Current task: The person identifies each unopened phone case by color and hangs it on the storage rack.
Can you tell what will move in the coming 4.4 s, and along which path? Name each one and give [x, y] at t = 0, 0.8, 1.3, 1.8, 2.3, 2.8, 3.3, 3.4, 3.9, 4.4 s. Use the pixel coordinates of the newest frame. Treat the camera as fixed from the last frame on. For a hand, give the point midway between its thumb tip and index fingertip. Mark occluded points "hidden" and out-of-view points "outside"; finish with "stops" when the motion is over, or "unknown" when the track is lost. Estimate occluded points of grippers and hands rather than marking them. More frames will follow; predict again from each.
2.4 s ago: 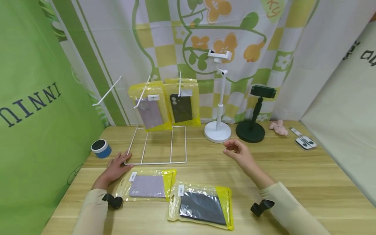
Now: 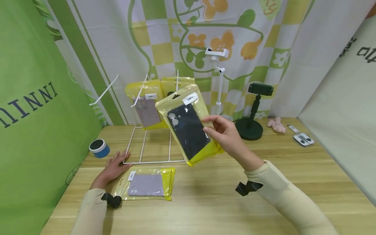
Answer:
black phone case in yellow packaging: [189, 127] [183, 114] [179, 108] stops
purple phone case in yellow packaging: [146, 184] [146, 184] [146, 184] [146, 184] [146, 184] [146, 184] [145, 186] [146, 187] [156, 182] [152, 149]
right hand: [206, 126] [196, 114] [203, 122] [211, 145] [177, 165] [151, 176] [155, 179] [156, 179] [164, 174] [168, 150]

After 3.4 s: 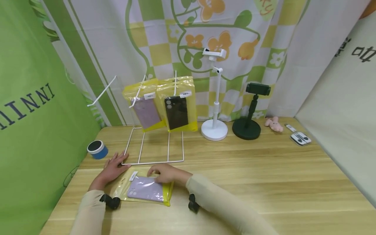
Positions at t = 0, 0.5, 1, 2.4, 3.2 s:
purple phone case in yellow packaging: [145, 188] [154, 183] [151, 150] [146, 120] [144, 116]
right hand: [155, 179] [163, 174] [166, 150] [163, 122] unknown

